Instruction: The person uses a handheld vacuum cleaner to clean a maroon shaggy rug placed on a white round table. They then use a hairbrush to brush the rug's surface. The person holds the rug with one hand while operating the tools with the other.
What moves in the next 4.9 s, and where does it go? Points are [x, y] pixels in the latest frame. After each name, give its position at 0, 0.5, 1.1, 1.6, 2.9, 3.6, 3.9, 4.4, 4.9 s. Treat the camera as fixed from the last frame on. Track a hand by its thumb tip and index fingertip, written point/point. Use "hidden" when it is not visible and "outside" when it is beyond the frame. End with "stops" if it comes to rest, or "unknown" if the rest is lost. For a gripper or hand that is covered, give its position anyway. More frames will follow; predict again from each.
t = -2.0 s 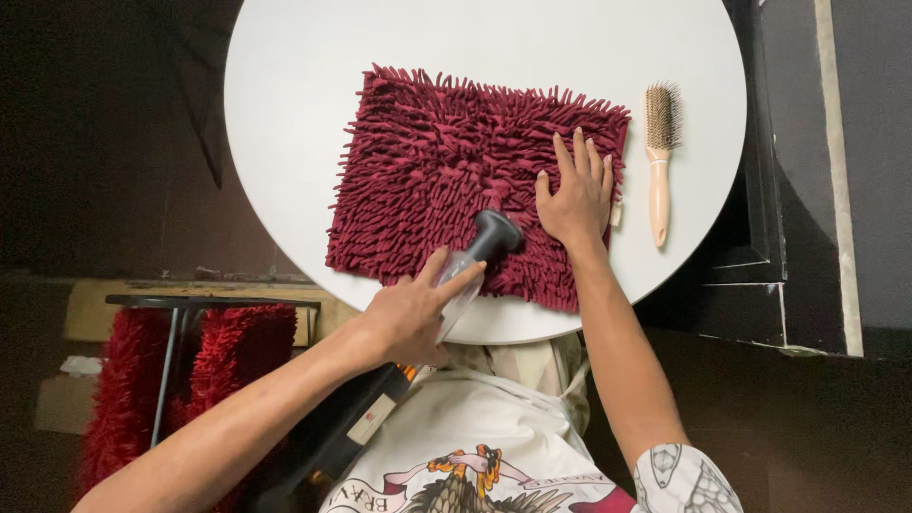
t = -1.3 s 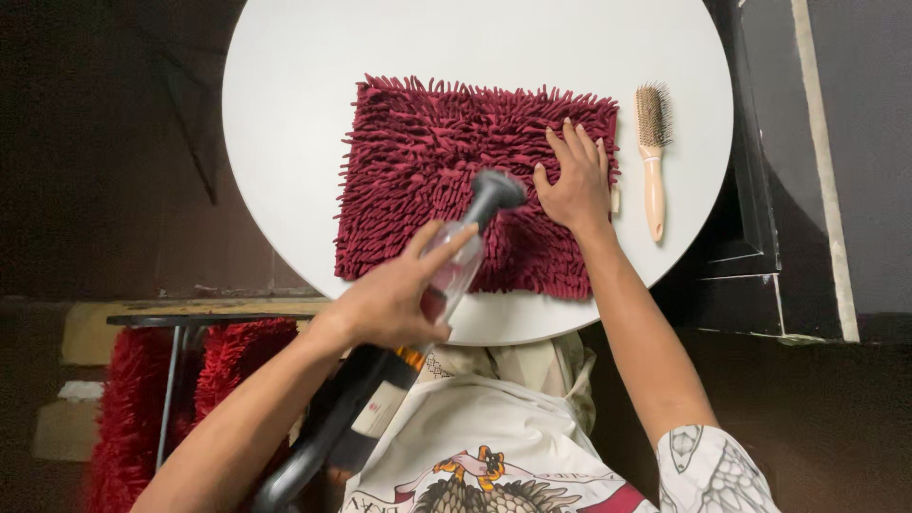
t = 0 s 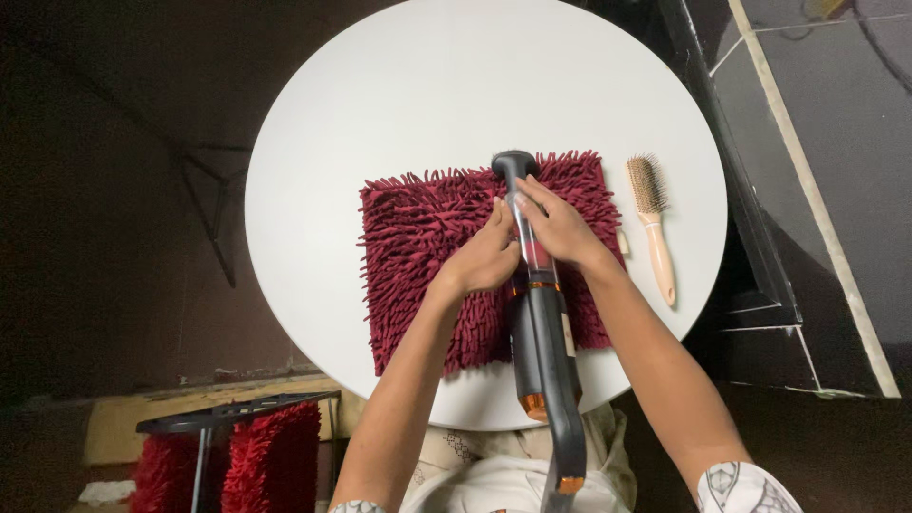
black and orange handheld vacuum cleaner: [539, 292] [532, 289] [553, 292] [557, 282] [641, 498] [593, 293] [581, 296] [577, 301] [593, 325]
left hand: [519, 236]/[510, 193] [487, 230]/[487, 187] [482, 226]/[483, 193] [481, 227]/[483, 195] [484, 219]/[473, 183] [499, 239]/[490, 213] [498, 237]/[491, 210] [498, 240]/[500, 199] [495, 231]/[497, 197]
right hand: [520, 200]/[518, 179] [489, 232]/[523, 169] [506, 245]/[555, 165] [520, 243]/[542, 157] [604, 461]/[548, 364] [550, 267]/[547, 183] [535, 258]/[540, 177] [516, 265]/[539, 185] [555, 299]/[543, 212]

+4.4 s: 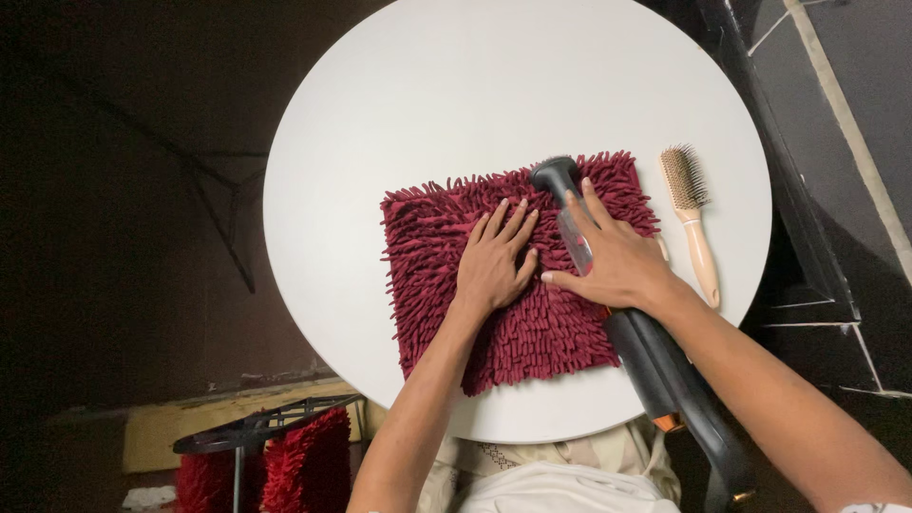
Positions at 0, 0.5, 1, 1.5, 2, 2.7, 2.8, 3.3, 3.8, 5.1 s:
black and orange handheld vacuum cleaner: [624, 313] [643, 339] [692, 425] outside [708, 365] [653, 298] [654, 297] [674, 332] [734, 457] [703, 290]
left hand: [534, 251]/[533, 208] [529, 240]/[529, 205] [534, 238]/[532, 201] [544, 231]/[526, 198] [570, 222]/[560, 174] [566, 217]/[558, 178] [565, 213]/[557, 177] [554, 212]/[554, 174] [591, 213]/[551, 170] [584, 204]/[579, 167]
right hand: [555, 278]/[576, 192] [600, 313]/[581, 220] [644, 389]/[602, 289] [695, 481]/[635, 371] [662, 325]/[681, 203] [597, 266]/[611, 164] [595, 265]/[610, 164] [623, 302]/[609, 208] [671, 406]/[643, 306] [648, 267]/[639, 171]

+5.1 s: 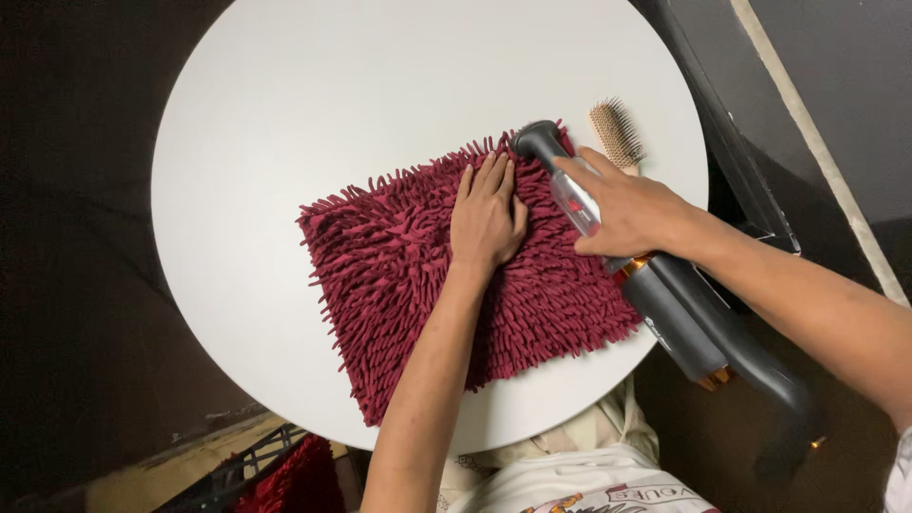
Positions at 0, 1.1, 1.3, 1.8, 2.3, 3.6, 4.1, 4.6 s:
black and orange handheld vacuum cleaner: [644, 268] [723, 455] outside [712, 391] [615, 272] outside [695, 402] [578, 264]
left hand: [517, 197]/[505, 159] [515, 202]/[504, 161] [516, 202]/[506, 161] [530, 198]/[509, 151] [526, 193]/[516, 156] [529, 198]/[519, 161] [516, 198]/[510, 163] [505, 194]/[478, 155]
right hand: [589, 252]/[565, 156] [660, 412]/[604, 313] [680, 471]/[617, 365] [652, 353]/[642, 231] [574, 248]/[565, 151] [680, 499]/[628, 382] [638, 372]/[608, 257] [532, 252]/[504, 140]

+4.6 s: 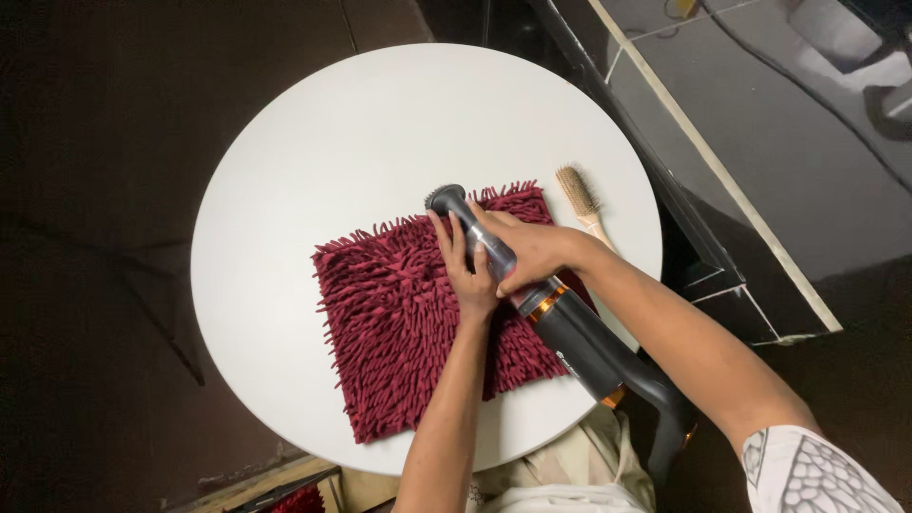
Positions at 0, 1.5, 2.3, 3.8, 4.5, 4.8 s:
black and orange handheld vacuum cleaner: [550, 305] [557, 311] [634, 278] [620, 179] [578, 180] [578, 180]
beige hairbrush: [591, 221] [591, 221] [591, 221] [591, 221] [569, 217] [563, 220]
left hand: [480, 244]/[455, 211] [503, 251]/[477, 208] [582, 295]/[577, 236] [581, 288]/[576, 251] [521, 290]/[514, 255] [487, 310]/[470, 270]
right hand: [507, 295]/[478, 197] [570, 377]/[568, 287] [625, 338]/[667, 260] [598, 235]/[628, 169] [564, 254]/[559, 223] [569, 254]/[561, 224]

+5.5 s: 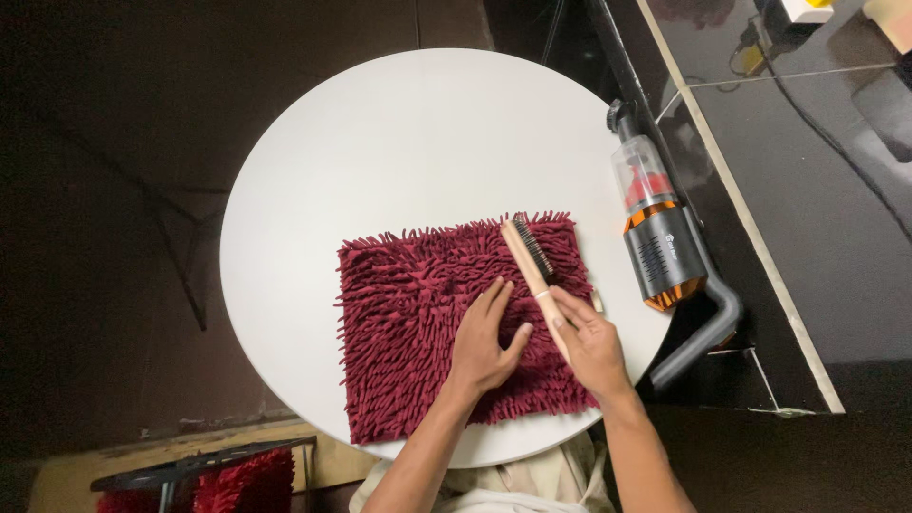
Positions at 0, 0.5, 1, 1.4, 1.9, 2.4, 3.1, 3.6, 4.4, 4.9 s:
beige hairbrush: [539, 288] [476, 329] [484, 322] [488, 332] [481, 318] [455, 304] [584, 289] [470, 307] [558, 317] [535, 325]
maroon shaggy rug: [467, 328] [467, 328] [467, 328] [462, 331] [469, 351] stops
left hand: [528, 327]/[505, 283] [475, 307]/[452, 269] [455, 325]/[436, 282] [469, 353]/[445, 303] [469, 360]/[449, 309] [469, 359]/[445, 311] [471, 355]/[446, 299] [443, 295]/[425, 258] [474, 311]/[460, 272] [482, 312]/[468, 274]
right hand: [556, 322]/[554, 290] [501, 362]/[505, 323] [492, 372]/[491, 326] [494, 361]/[495, 311] [460, 307]/[447, 269] [429, 280]/[423, 249] [563, 257]/[571, 227] [445, 281]/[439, 253] [544, 282]/[555, 255] [511, 296]/[520, 258]

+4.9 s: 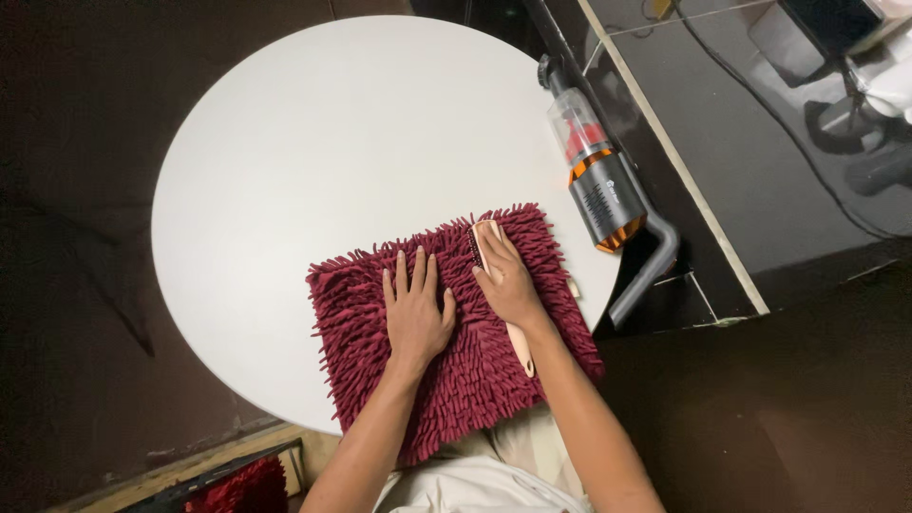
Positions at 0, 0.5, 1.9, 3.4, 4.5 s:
beige hairbrush: [503, 295] [503, 294] [509, 268] [437, 312] [448, 314]
left hand: [448, 290]/[429, 254] [445, 291]/[428, 257] [402, 292]/[393, 265] [392, 293]/[387, 260] [397, 289]/[397, 263]
right hand: [475, 270]/[479, 230] [474, 275]/[480, 228] [488, 245]/[486, 201] [413, 288]/[400, 247] [424, 293]/[414, 254]

